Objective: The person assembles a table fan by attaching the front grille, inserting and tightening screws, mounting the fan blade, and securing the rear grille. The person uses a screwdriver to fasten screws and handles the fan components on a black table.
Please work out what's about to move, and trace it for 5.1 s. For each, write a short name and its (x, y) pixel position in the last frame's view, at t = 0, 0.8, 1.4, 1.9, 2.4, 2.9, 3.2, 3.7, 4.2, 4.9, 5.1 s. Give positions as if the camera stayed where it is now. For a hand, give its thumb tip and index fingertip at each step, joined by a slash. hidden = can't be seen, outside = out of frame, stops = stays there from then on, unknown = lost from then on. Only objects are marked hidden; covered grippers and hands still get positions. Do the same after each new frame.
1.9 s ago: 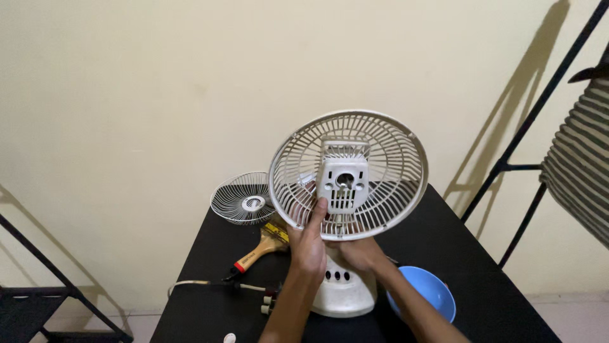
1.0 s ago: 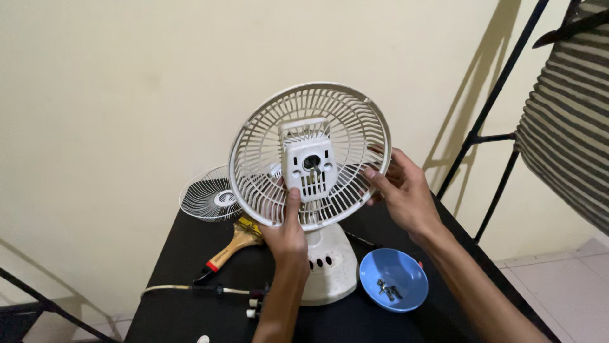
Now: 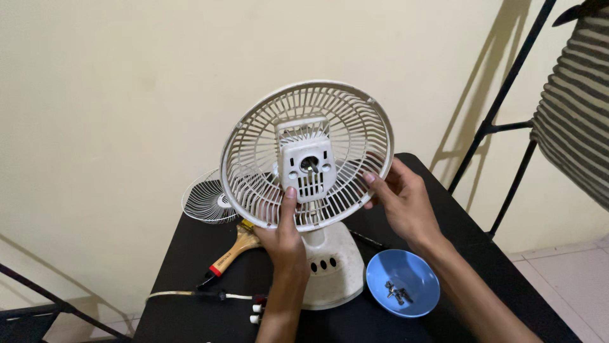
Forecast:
long screwdriver with black and red handle: (377, 245) (377, 245) (377, 245) (377, 245) (377, 245) (377, 245) (377, 245) (377, 245) (392, 243) (426, 247) (417, 250)
small metal screw: hidden hidden hidden hidden (409, 294) (394, 295) (383, 295) (377, 295) (344, 265) (329, 256) (331, 259)
left hand: (291, 193)/(282, 180) (265, 235)/(270, 236) (396, 298)/(392, 284) (402, 325)/(403, 308) (388, 308)/(389, 294) (401, 315)/(377, 283) (380, 299)/(376, 291) (372, 297)/(370, 293) (342, 272)/(340, 267) (325, 264)/(326, 254) (324, 265)/(326, 255)
right hand: (366, 174)/(360, 168) (406, 219)/(403, 203) (419, 280)/(407, 250) (422, 289)/(410, 277) (417, 299)/(412, 292) (395, 281)/(389, 270) (386, 291)/(386, 288) (426, 251)/(419, 251) (419, 262)/(414, 238) (474, 233)/(459, 236) (467, 237)/(452, 241)

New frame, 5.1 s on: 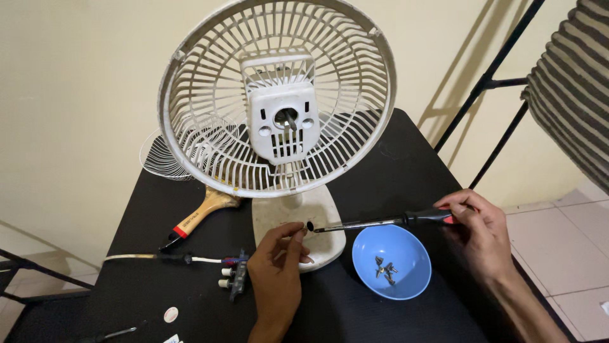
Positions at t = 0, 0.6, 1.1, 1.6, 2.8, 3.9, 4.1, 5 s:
long screwdriver with black and red handle: (402, 220) (398, 221) (398, 222) (399, 221) (394, 223) (368, 250) (365, 260) (355, 242)
small metal screw: (308, 230) (311, 230) (312, 232) (313, 231) (287, 209) (291, 130) (290, 129) (277, 144)
left hand: (300, 236)/(303, 224) (303, 238)/(304, 228) (304, 238)/(306, 229) (304, 239)/(307, 229) (279, 210)/(287, 203) (297, 135)/(308, 132) (302, 139)/(309, 130) (297, 240)/(238, 199)
right hand: (458, 207)/(441, 211) (454, 207)/(436, 213) (454, 208)/(436, 213) (455, 208)/(438, 211) (427, 242)/(435, 215) (391, 288)/(416, 254) (385, 298)/(417, 260) (383, 274)/(418, 255)

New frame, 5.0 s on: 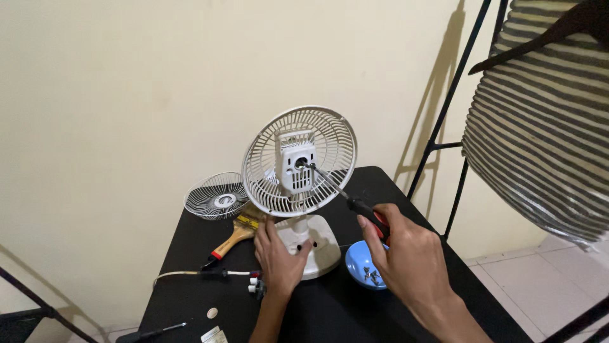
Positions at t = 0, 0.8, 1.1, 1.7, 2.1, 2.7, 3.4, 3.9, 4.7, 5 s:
long screwdriver with black and red handle: (349, 199) (354, 186) (354, 185) (349, 185) stops
small metal screw: (310, 166) (314, 156) (317, 155) (314, 156) stops
left hand: (310, 243)/(269, 217) (321, 240)/(291, 220) stops
right hand: (364, 223)/(380, 217) (368, 207)/(385, 203) (359, 206)/(379, 185) (359, 204)/(373, 189) (355, 193)/(374, 201) (351, 203)/(369, 186) (357, 197)/(369, 188) (354, 197)/(368, 188) (351, 187)/(369, 195) (353, 192)/(369, 178)

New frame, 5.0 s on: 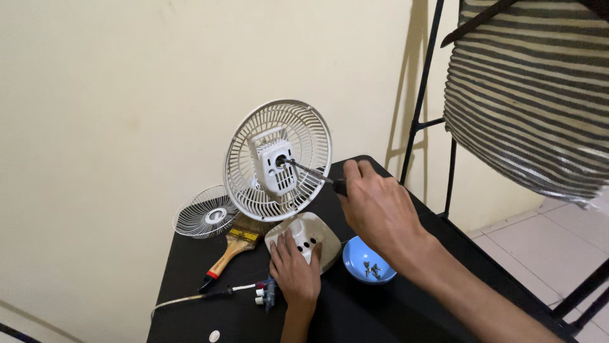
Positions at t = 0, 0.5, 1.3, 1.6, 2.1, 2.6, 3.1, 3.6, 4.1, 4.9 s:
white table fan with rear grille: (280, 171) (280, 171) (274, 172) (276, 171) (273, 169) stops
long screwdriver with black and red handle: (335, 184) (334, 181) (335, 178) (334, 178) (325, 181) (321, 182) (321, 183) (317, 177) stops
left hand: (320, 244)/(286, 231) (321, 244)/(286, 232) (284, 205)/(238, 190) (258, 190)/(243, 188) (235, 186)/(239, 177) (235, 181)/(236, 180) (243, 180)/(246, 170) (250, 186)/(255, 170) (250, 194)/(252, 173) (252, 194)/(255, 175)
right hand: (341, 194)/(356, 177) (350, 192)/(357, 172) (349, 194)/(358, 172) (343, 194)/(355, 173) (329, 189)/(348, 185) (333, 197)/(346, 192) (335, 190)/(340, 175) (337, 180)/(337, 171) (333, 188)/(339, 174) (329, 198)/(344, 172)

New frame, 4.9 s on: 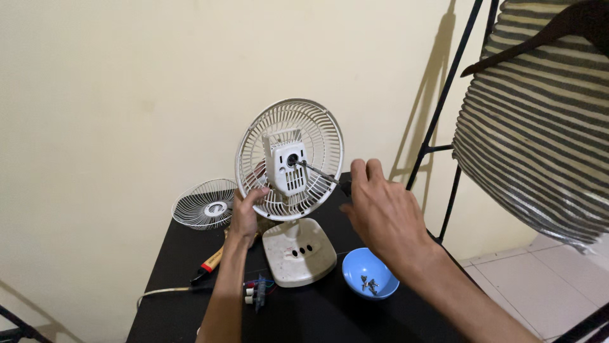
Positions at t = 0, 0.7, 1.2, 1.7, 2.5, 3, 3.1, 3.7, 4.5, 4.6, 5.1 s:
long screwdriver with black and red handle: (341, 184) (340, 183) (340, 187) (341, 186) (372, 194) (424, 232) (422, 236) (418, 242) (377, 238) (373, 240) (372, 241)
left hand: (266, 191)/(270, 173) (264, 190)/(268, 174) (263, 190)/(267, 174) (263, 193)/(263, 170) (262, 198)/(246, 184) (370, 266)/(371, 260) (377, 275)/(378, 271) (377, 279)/(372, 276) (294, 201)/(295, 196) (293, 203)/(296, 197) (302, 201)/(308, 199)
right hand: (346, 205)/(364, 183) (347, 192)/(366, 202) (344, 194)/(363, 200) (345, 193)/(363, 205) (386, 201)/(392, 209) (427, 234)/(430, 247) (425, 238)/(427, 249) (423, 248)/(425, 251) (382, 249)/(382, 237) (377, 250)/(379, 239) (378, 252)/(379, 243)

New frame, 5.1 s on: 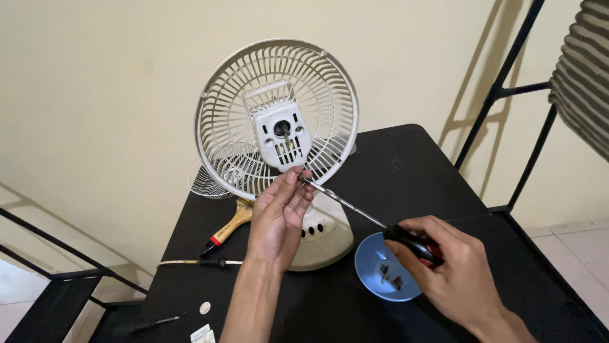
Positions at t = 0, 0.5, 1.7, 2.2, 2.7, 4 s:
white table fan with rear grille: (283, 141) (283, 141) (283, 141) (279, 138) (298, 129) (293, 136)
long screwdriver with black and red handle: (386, 229) (374, 229) (302, 204) (277, 196) (266, 186) (291, 188)
small metal screw: (299, 177) (285, 164) (230, 151) (210, 155) (204, 152) (222, 155)
left hand: (290, 175)/(302, 171) (284, 172)/(297, 164) (269, 175)/(268, 158) (230, 181)/(198, 150) (302, 196)/(293, 182) (301, 198)/(282, 177)
right hand: (393, 246)/(397, 232) (378, 250)/(391, 226) (315, 231)/(324, 201) (302, 226)/(311, 188) (278, 206)/(310, 208) (312, 214)/(331, 188)

